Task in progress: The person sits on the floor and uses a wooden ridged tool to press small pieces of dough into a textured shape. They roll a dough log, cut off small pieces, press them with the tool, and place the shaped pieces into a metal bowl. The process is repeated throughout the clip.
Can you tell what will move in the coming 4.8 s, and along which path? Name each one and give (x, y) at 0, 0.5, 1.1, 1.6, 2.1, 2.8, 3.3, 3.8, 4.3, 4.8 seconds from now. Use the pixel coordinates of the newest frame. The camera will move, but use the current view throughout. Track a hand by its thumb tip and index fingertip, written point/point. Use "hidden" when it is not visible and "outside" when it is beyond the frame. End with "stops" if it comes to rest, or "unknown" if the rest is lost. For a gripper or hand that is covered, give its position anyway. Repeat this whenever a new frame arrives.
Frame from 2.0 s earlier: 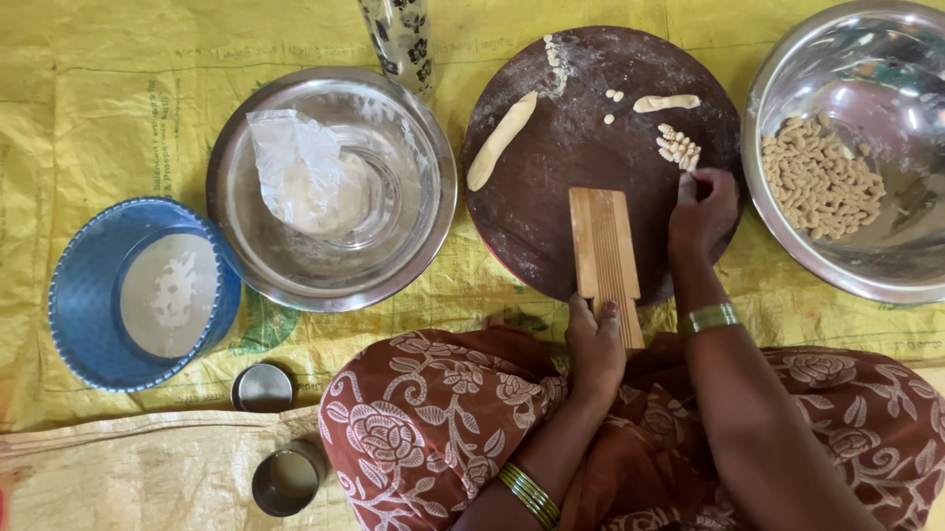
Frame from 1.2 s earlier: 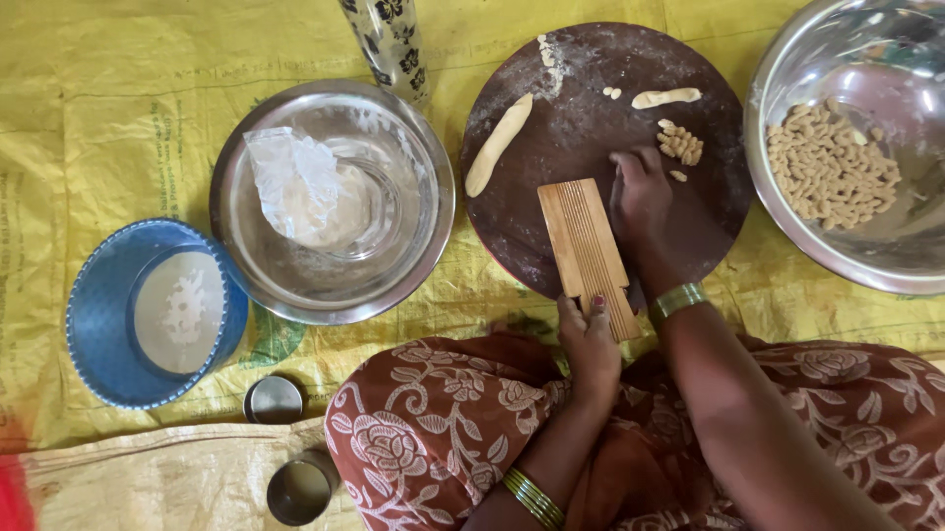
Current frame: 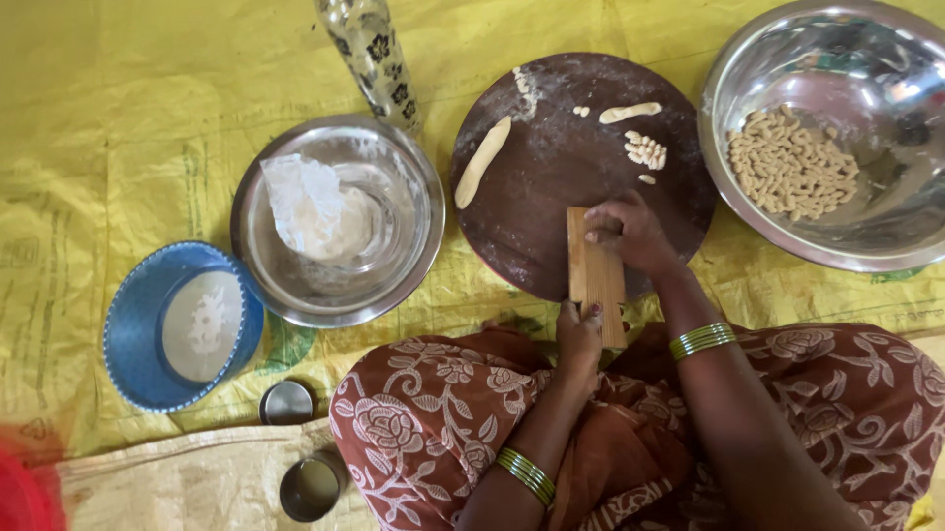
wooden ridged paddle: (595, 270) (603, 274) (601, 269) (615, 252) (581, 239) (564, 234) (597, 256) (597, 269) stops
small dough piece: hidden (600, 224) (600, 211) (673, 181) (661, 172) stops
small dough piece: (577, 111) (577, 111) (577, 111) (577, 111) (577, 111) hidden hidden (655, 226) (650, 215) (602, 242)
left hand: (598, 302)/(597, 297) (605, 318)/(578, 305) (605, 309)/(591, 297) (612, 302)/(598, 293) (597, 294)/(588, 286) (582, 286)/(570, 270) (601, 302)/(598, 289) (599, 303)/(599, 295) (608, 305)/(598, 294) (607, 304)/(605, 295)
right hand: (589, 239)/(592, 218) (598, 215)/(603, 191) (603, 211)/(614, 205) (683, 178)/(675, 179) (583, 194)/(585, 174) (575, 152)/(579, 125) (617, 229)/(619, 214) (667, 218)/(661, 214) (651, 218)/(654, 207) (609, 245)/(603, 230)

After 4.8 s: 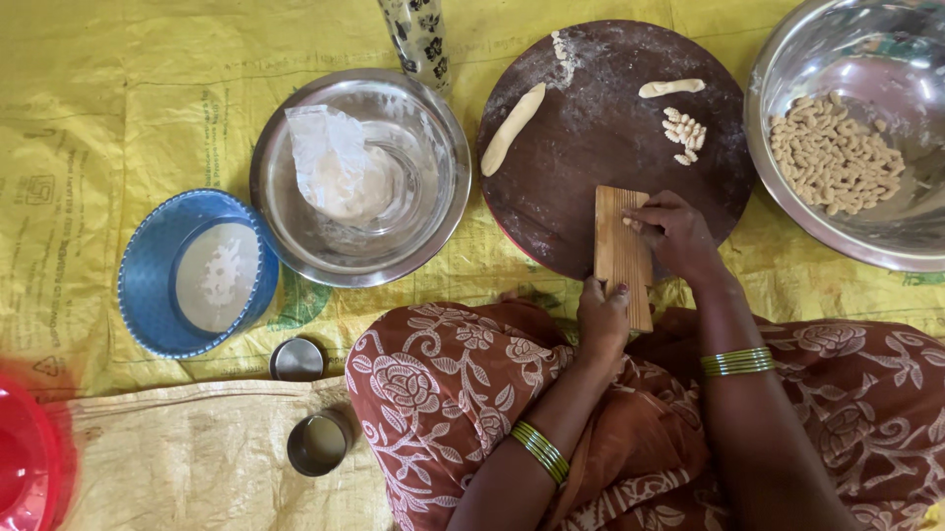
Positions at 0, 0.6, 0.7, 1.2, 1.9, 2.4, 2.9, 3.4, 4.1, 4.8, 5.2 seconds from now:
small dough piece: (628, 221) (630, 221) (630, 217) (632, 202) (696, 155) (696, 155) (696, 155) (696, 155) (696, 155) (696, 155) hidden
small dough piece: hidden hidden hidden hidden hidden (646, 207) (632, 226) (631, 205) (637, 197) (658, 107) (658, 107)
left hand: (624, 286)/(623, 277) (626, 291)/(622, 284) (625, 292)/(620, 282) (627, 290)/(621, 281) (626, 290)/(618, 281) (628, 291)/(599, 275) (629, 290)/(620, 280) (627, 292)/(606, 277) stops
right hand: (632, 227)/(627, 210) (628, 226)/(642, 213) (628, 222)/(644, 210) (631, 190)/(645, 182) (701, 185)/(696, 185) (652, 209)/(653, 200) (631, 229)/(638, 216) (631, 206)/(644, 180) (658, 196)/(645, 202) (681, 196)/(695, 181) (678, 167)/(716, 138)

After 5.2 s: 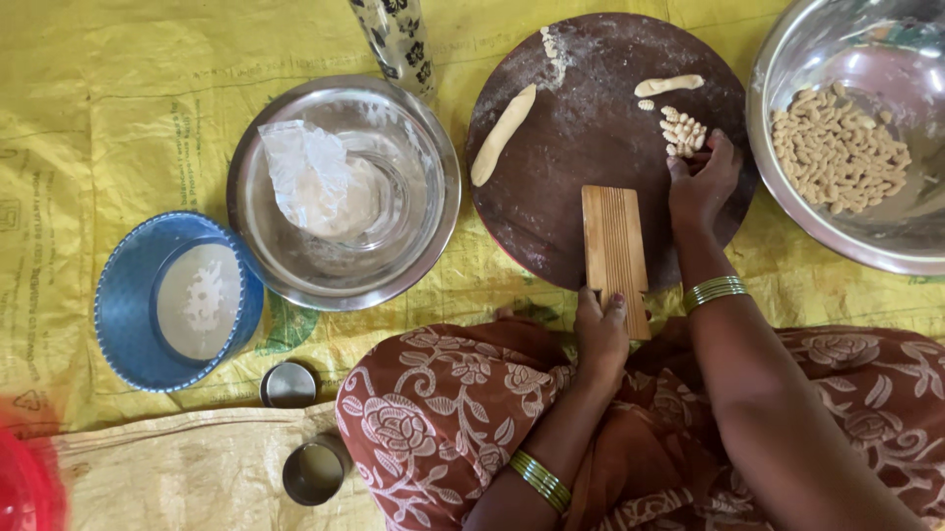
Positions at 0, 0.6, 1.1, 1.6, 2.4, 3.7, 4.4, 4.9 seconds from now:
wooden ridged paddle: (614, 254) (564, 235) (560, 220) (589, 203) stops
handful of ridged dough pieces: (682, 133) (687, 122) (687, 122) (687, 122) (687, 122) (687, 122) (706, 101) (703, 90)
left hand: (616, 297)/(605, 284) (567, 271)/(527, 271) (569, 281)/(537, 267) (600, 300)/(593, 283) (596, 332)/(594, 317) (589, 330)/(593, 329) (581, 333)/(575, 328) (585, 334)/(575, 320)
right hand: (672, 162)/(711, 131) (673, 195)/(696, 174) (644, 237)/(656, 219) (616, 275)/(612, 261) (612, 285)/(609, 280) (653, 238)/(657, 238) (674, 113)/(720, 76) (667, 104)/(679, 84)

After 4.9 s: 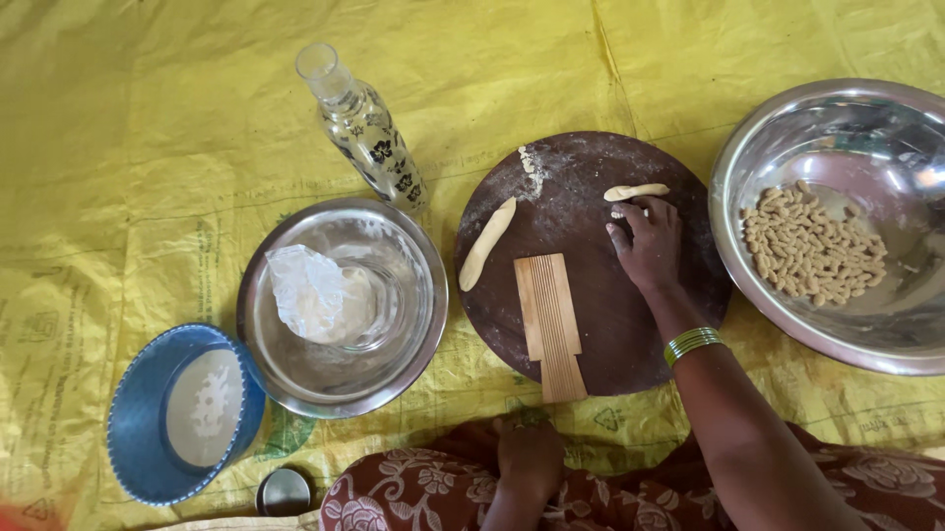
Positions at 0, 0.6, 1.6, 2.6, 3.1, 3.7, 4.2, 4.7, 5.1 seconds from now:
large steel bowl of shaped dough: (856, 224) (856, 224) (856, 224) (841, 258) (586, 344) (553, 365) (527, 356) (564, 361) (564, 361)
handful of ridged dough pieces: (641, 218) hidden (800, 277) outside (913, 317) (589, 426) (567, 435) (550, 438) (531, 449)
left hand: (548, 456)/(540, 438) (542, 438)/(536, 427) (552, 445)/(546, 429) (732, 308)/(726, 311) (485, 446)/(484, 426) (436, 443)/(431, 408) (400, 413)/(366, 395) (505, 390)/(535, 371) (506, 412)/(535, 387)
right hand: (611, 228)/(619, 211) (622, 290)/(636, 285) (814, 231)/(795, 231) outside (929, 264)/(898, 285) (599, 367)/(564, 382) (574, 393)/(547, 391) (574, 416)/(547, 385) (610, 452)/(593, 421)

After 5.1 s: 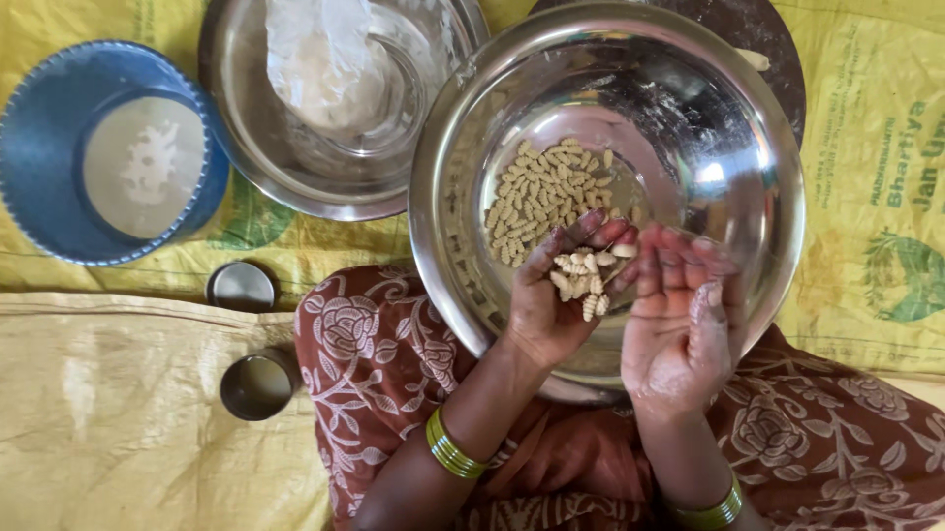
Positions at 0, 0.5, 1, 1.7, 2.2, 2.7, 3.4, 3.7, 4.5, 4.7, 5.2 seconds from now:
handful of ridged dough pieces: (588, 276) (596, 277) (608, 291) (633, 301) (570, 284) (565, 290) (597, 297) (646, 296) (691, 231) (703, 221) (690, 182)
left hand: (558, 236)/(597, 218) (573, 264)/(622, 227) (599, 301)/(642, 259) (555, 245)/(581, 238) (549, 249)/(593, 237) (555, 246)/(589, 239) (577, 267)/(606, 254) (636, 293)/(643, 255) (435, 464)/(376, 422) (434, 451)/(378, 421) (427, 436)/(368, 410)
right hand: (710, 290)/(701, 255) (625, 280)/(599, 260) (631, 279)/(605, 261) (634, 315)/(638, 270) (653, 303)/(661, 267) (589, 295)/(586, 276) (622, 311)/(629, 281) (675, 289)/(646, 283) (695, 233)/(703, 205) (718, 209)/(713, 186) (697, 180)/(720, 141)

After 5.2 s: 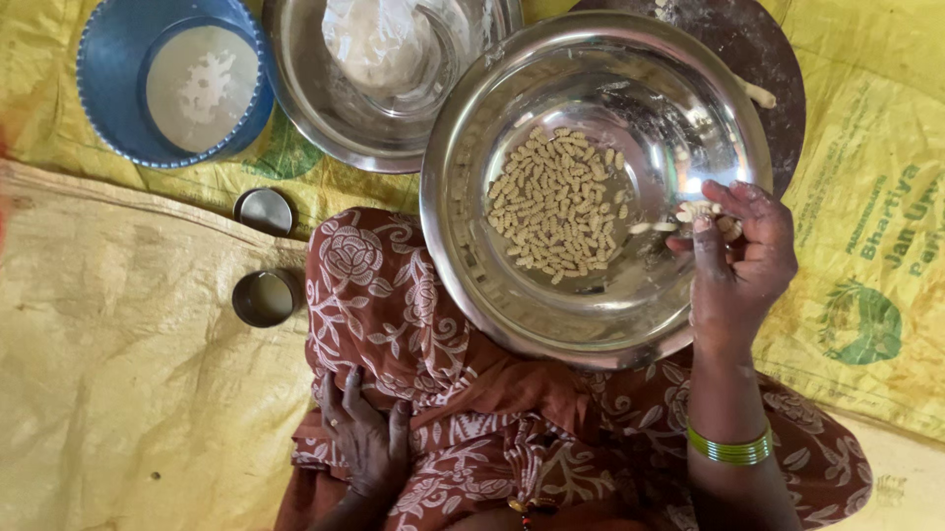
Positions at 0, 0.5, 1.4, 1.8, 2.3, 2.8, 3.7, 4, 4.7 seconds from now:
left hand: (404, 404)/(353, 369) (407, 398)/(357, 366) (398, 394)/(347, 361) (400, 390)/(347, 361) (399, 392)/(347, 360) (402, 389)/(350, 355) (406, 387)/(357, 354) (417, 359)/(402, 330) (666, 179)/(670, 139)
right hand: (706, 218)/(734, 188) (746, 229)/(748, 211) (639, 184)/(637, 171) (629, 162)/(618, 149) (585, 166)/(589, 154) (629, 192)/(625, 180) (550, 184)/(531, 155) (584, 209)/(550, 190) (557, 342)/(559, 316)

